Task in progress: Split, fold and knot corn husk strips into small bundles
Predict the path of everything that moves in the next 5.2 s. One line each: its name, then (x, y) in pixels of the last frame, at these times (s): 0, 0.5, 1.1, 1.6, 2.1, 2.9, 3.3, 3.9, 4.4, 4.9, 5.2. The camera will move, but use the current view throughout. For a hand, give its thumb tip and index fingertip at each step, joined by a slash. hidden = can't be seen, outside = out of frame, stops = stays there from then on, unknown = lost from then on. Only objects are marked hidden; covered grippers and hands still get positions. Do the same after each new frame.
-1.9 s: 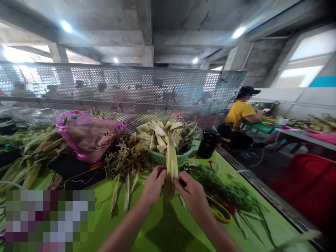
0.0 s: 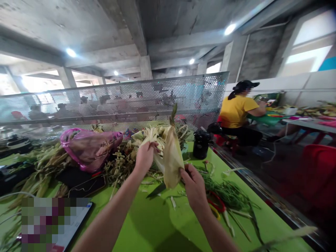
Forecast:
broad pale corn husk: (172, 158) (173, 161) (165, 178) (161, 190) (162, 185) (167, 182) (167, 185) (160, 184) (161, 191) (144, 191) (141, 186)
narrow pale corn husk: (151, 140) (155, 147) hidden hidden hidden hidden hidden hidden hidden hidden hidden
left hand: (153, 143)/(158, 147) (154, 135)/(144, 122) (159, 182)/(160, 183) (160, 190)/(161, 191) (156, 189)/(154, 196) (157, 189)/(152, 195) (158, 188)/(157, 197) (155, 189)/(152, 195) (154, 189)/(153, 198) (146, 182)/(148, 181) (142, 178)/(142, 174)
right hand: (180, 168)/(181, 173) (178, 167)/(180, 173) (169, 174)/(170, 170) (175, 168)/(173, 170) (174, 170)/(177, 171) (180, 166)/(182, 170) (182, 164)/(186, 169) (172, 169)/(174, 171) (186, 164)/(190, 167) (188, 169)/(192, 159) (151, 190)/(156, 190)

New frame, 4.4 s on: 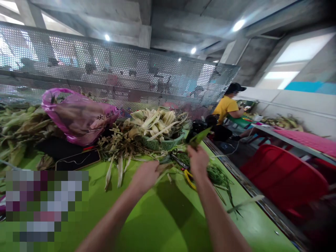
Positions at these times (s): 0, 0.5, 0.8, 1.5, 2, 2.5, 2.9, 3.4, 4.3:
broad pale corn husk: (164, 168) (148, 167) (145, 162) (151, 156) (153, 155) (154, 155) (154, 155) (154, 154) (137, 150)
left hand: (159, 166)/(157, 174) (151, 160)/(152, 159) (146, 155)/(146, 152) (159, 164)/(155, 159) (159, 167)/(156, 158) (159, 167)/(156, 158) (159, 168)/(157, 159) (157, 166)/(156, 156) (143, 154)/(141, 152)
right hand: (190, 147)/(192, 150) (189, 151)/(194, 143) (158, 167)/(161, 167) (160, 164)/(161, 168) (160, 165)/(162, 169) (160, 166)/(163, 168) (160, 166)/(162, 169) (161, 165)/(162, 167) (239, 153)/(225, 143)

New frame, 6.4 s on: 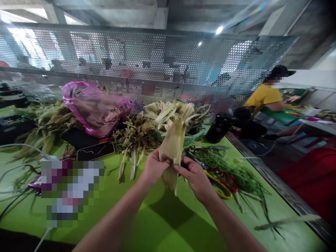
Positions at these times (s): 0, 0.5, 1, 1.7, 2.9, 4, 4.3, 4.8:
broad pale corn husk: (171, 149) (160, 156) (154, 147) (167, 147) (171, 148) (153, 144) (159, 140) (164, 146)
bunch of corn husk strips: (180, 143) (219, 162) (195, 156) (175, 151) (177, 150) (214, 152) (169, 143) (173, 143)
left hand: (171, 162)/(171, 155) (155, 153)/(153, 149) (161, 152)/(159, 149) (172, 161)/(173, 158) (169, 160)/(170, 159) (157, 147)/(155, 148) (165, 152)/(165, 152) (167, 154)/(170, 154)
right hand: (174, 165)/(173, 164) (206, 170)/(202, 170) unknown

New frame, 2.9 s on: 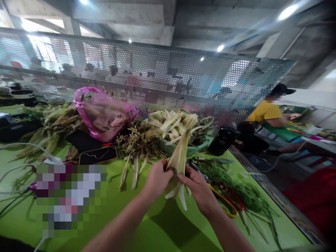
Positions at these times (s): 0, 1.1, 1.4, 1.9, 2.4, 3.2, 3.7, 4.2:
broad pale corn husk: (177, 158) (158, 152) (165, 149) (170, 155) (171, 155) (176, 154) (158, 153) (139, 149)
bunch of corn husk strips: (183, 161) (224, 167) (175, 153) (178, 154) (178, 156) (184, 160) (213, 162) hidden
left hand: (173, 170)/(174, 170) (162, 156)/(160, 157) (169, 162)/(169, 162) (172, 164)/(175, 164) (172, 166)/(171, 165) (175, 168)/(173, 168) (151, 154)/(151, 154) (140, 148)/(134, 139)
right hand: (179, 172)/(174, 165) (193, 171)/(192, 165) (171, 166)/(171, 163) (174, 166)/(177, 162) (174, 167)/(174, 166) (178, 166)/(176, 161) (200, 174)/(199, 168) unknown

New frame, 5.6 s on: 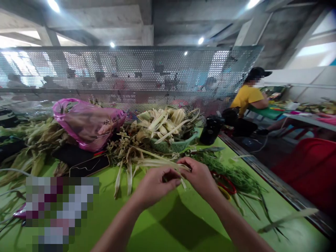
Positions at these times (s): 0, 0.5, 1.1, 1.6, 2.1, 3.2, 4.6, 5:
bunch of corn husk strips: (163, 165) (171, 163) (169, 161) (168, 167) (168, 165) (162, 162) (169, 163) (165, 161)
left hand: (178, 179)/(178, 177) (171, 168)/(169, 175) (173, 165)/(173, 169) (164, 174)/(165, 176) (165, 172)/(164, 172) (171, 166)/(172, 167) (178, 171)/(175, 170) (170, 168)/(171, 169)
right hand: (181, 169)/(178, 166) (177, 168)/(175, 159) (180, 165)/(176, 160) (174, 172)/(174, 172) (182, 162)/(181, 165) (175, 168)/(175, 172) (180, 163)/(179, 165) (190, 155)/(190, 159)

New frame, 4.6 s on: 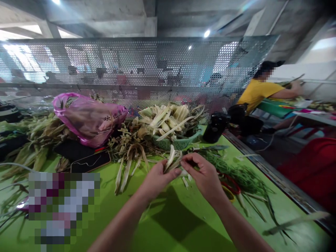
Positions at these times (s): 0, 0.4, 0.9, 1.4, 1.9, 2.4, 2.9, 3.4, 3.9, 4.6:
bunch of corn husk strips: (171, 161) (167, 159) (172, 160) (178, 163) (175, 169) (177, 166) (179, 166) (182, 165) (184, 166) (186, 157)
left hand: (180, 169)/(177, 168) (172, 166)/(173, 167) (176, 167)/(174, 169) (177, 168)/(175, 179) (174, 165)/(177, 175) (176, 166)/(173, 177) (179, 170)/(180, 179) (175, 169)/(178, 182) (176, 174)/(177, 184) (170, 165)/(168, 177)
right hand: (183, 161)/(182, 163) (193, 154)/(193, 157) (179, 163)/(178, 161) (182, 161)/(179, 157) (180, 164)/(182, 166) (178, 167)/(177, 155) (182, 163)/(184, 161) (197, 153)/(198, 150) (202, 151)/(203, 147) (211, 146)/(209, 142)

